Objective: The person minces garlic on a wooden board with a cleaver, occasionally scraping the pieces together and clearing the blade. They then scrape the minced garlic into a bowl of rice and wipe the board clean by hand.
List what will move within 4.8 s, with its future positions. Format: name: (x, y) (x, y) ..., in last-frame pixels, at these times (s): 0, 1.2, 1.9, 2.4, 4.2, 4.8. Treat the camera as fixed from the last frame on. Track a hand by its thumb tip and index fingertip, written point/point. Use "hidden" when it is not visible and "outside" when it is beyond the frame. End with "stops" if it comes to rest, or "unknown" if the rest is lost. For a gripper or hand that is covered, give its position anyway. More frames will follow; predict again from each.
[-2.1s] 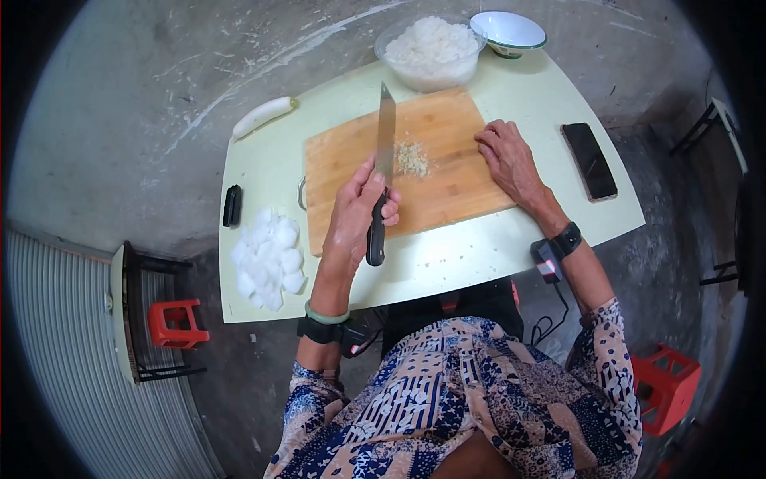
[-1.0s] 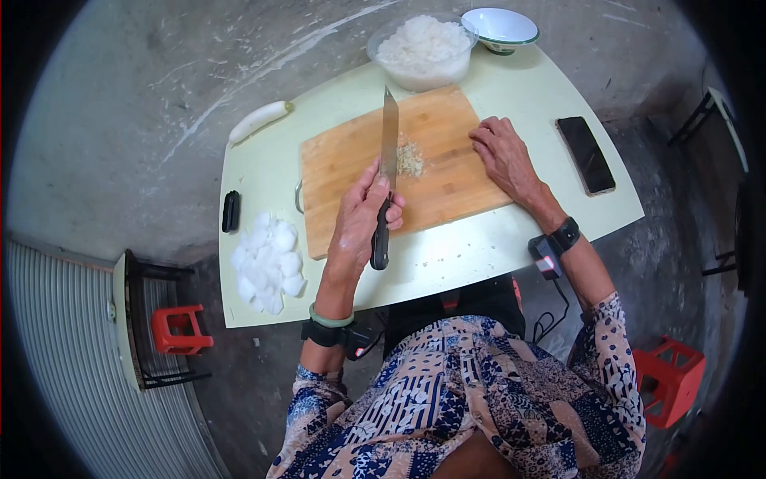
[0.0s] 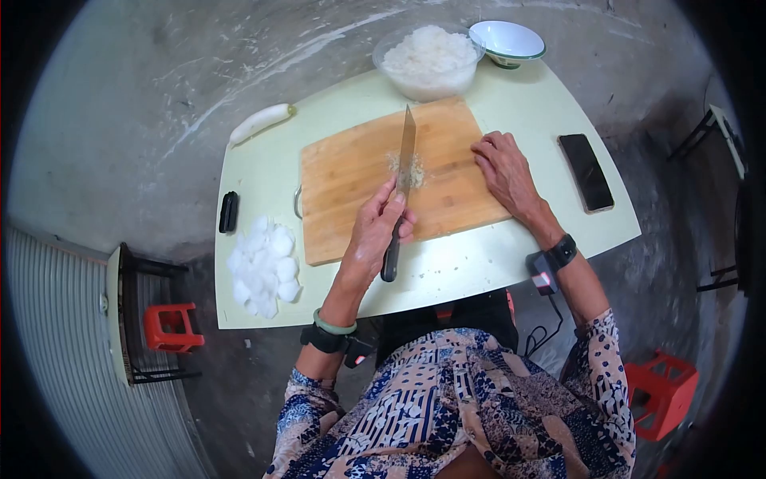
cleaver with black handle: (405, 172) (411, 182) (413, 178) (406, 171) (388, 171) (390, 168)
pile of minced garlic: (410, 170) (413, 183) (413, 179) (425, 190) stops
left hand: (397, 193)/(395, 173) (405, 191)/(403, 172) (412, 191)/(406, 171) (403, 188)/(398, 167) (384, 183)/(382, 165) (387, 183)/(384, 162)

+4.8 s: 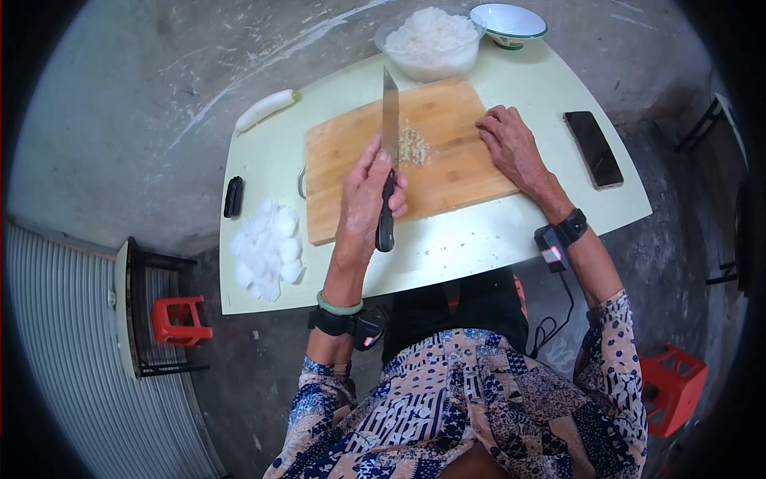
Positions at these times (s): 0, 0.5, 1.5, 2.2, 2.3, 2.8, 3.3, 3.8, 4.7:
cleaver with black handle: (390, 140) (402, 147) hidden (406, 148) (409, 148) (407, 146) (387, 137) (378, 144) (394, 141)

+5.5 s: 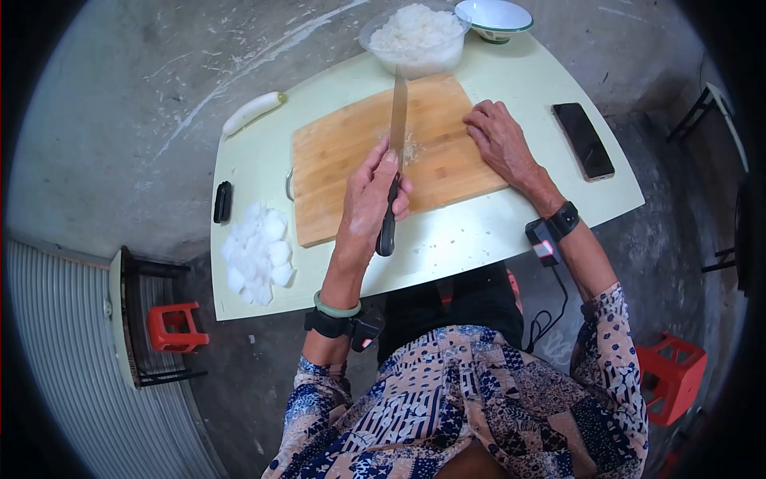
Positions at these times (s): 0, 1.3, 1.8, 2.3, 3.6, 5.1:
cleaver with black handle: (396, 141) (365, 142) (372, 143) (378, 141) (366, 138) (377, 142)
left hand: (393, 154)/(391, 137) (358, 154)/(359, 139) (366, 154)/(369, 139) (372, 151)/(374, 138) (360, 155)/(364, 138) (361, 158)/(370, 141)

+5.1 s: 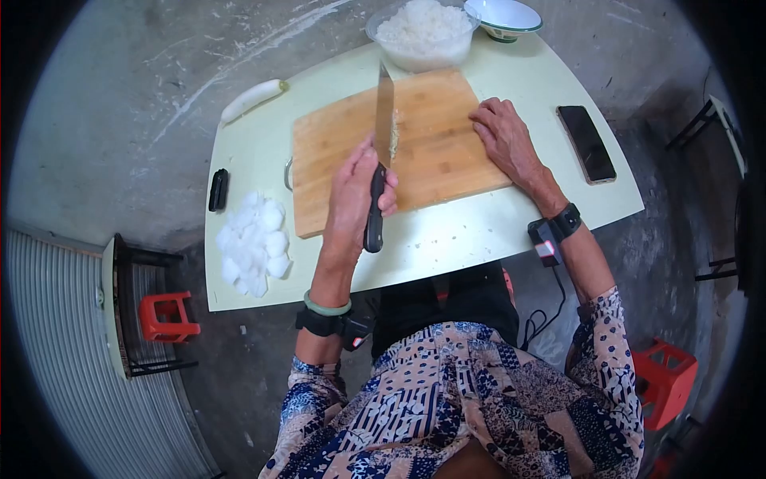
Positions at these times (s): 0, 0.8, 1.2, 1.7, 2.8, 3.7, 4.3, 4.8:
cleaver with black handle: (383, 134) (379, 134) (382, 138) (322, 151) (356, 159) (351, 148) (364, 150) (391, 141)
left hand: (367, 149)/(375, 133) (369, 141)/(378, 128) (369, 148)/(377, 134) (314, 160)/(326, 151) (344, 172)/(351, 161) (351, 159)/(351, 147) (359, 166)/(364, 149) (415, 168)/(402, 145)
right hand: (478, 124)/(476, 118) (478, 124)/(476, 118) (478, 125)/(476, 118) (478, 124)/(476, 118) (478, 124)/(476, 118) (478, 125)/(475, 118) (452, 178)/(441, 154) (431, 219)/(427, 164)

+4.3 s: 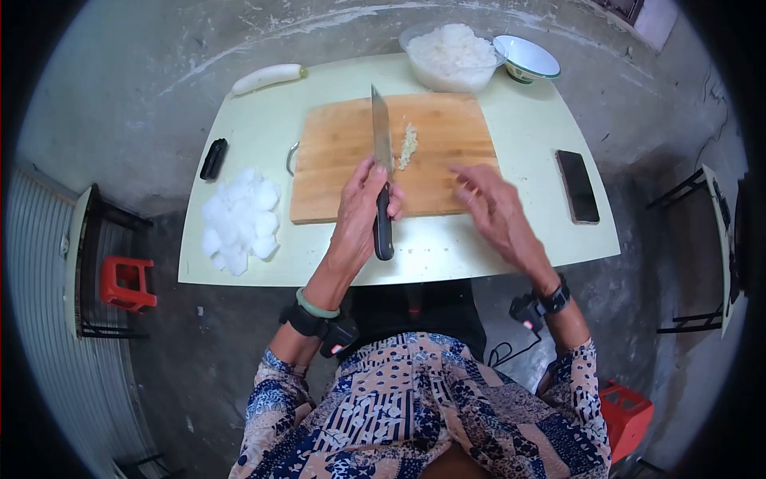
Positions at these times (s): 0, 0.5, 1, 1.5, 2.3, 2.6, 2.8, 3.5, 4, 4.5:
cleaver with black handle: (383, 150) (412, 147) (460, 140) (479, 126) (462, 126) (465, 112) (466, 119) (495, 124) (457, 109) (438, 157)
left hand: (377, 164)/(382, 149) (429, 178)/(417, 155) (357, 149)/(341, 134) (409, 137)/(415, 121) (447, 152)/(450, 126) (464, 174)/(469, 145) (456, 162)/(461, 137) (407, 143)/(409, 132) (391, 130)/(393, 125) (343, 126)/(351, 114)
right hand: (462, 195)/(456, 170) (436, 229)/(444, 176) (496, 209)/(495, 172) (506, 201)/(507, 160) (502, 177)/(503, 151) (506, 169)/(508, 143) (512, 177)/(511, 150) (534, 188)/(543, 155) (502, 143)/(492, 116) (506, 182)/(488, 156)

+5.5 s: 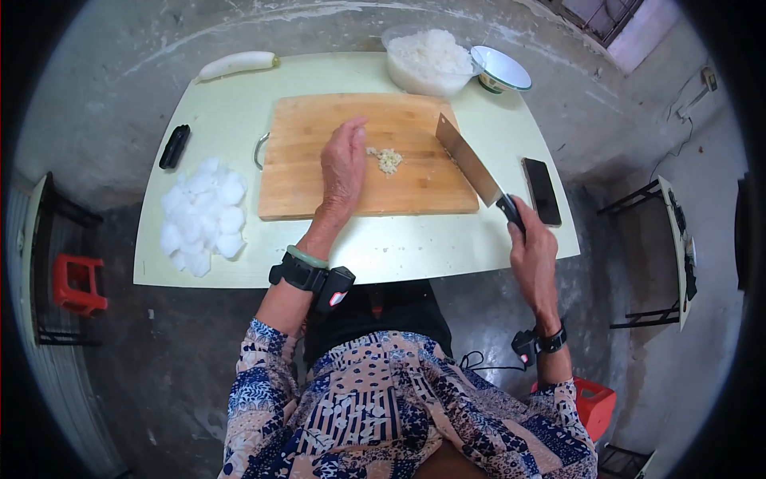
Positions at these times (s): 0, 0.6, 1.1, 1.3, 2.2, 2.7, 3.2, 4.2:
cleaver with black handle: (474, 169) (463, 125) (409, 148) (413, 134) (422, 168) (421, 170) (423, 174) (428, 176)
left hand: (357, 131)/(359, 120) (351, 126)/(351, 115) (315, 117)/(317, 104) (315, 117)/(316, 104) (321, 116)/(329, 108) (323, 116)/(331, 109) stops
right hand: (514, 227)/(514, 198) (498, 174)/(497, 148) (472, 188)/(460, 157) (474, 178)/(463, 149) (483, 219)/(474, 185) (484, 223)/(473, 188) (489, 233)/(481, 195) (488, 229)/(481, 195)

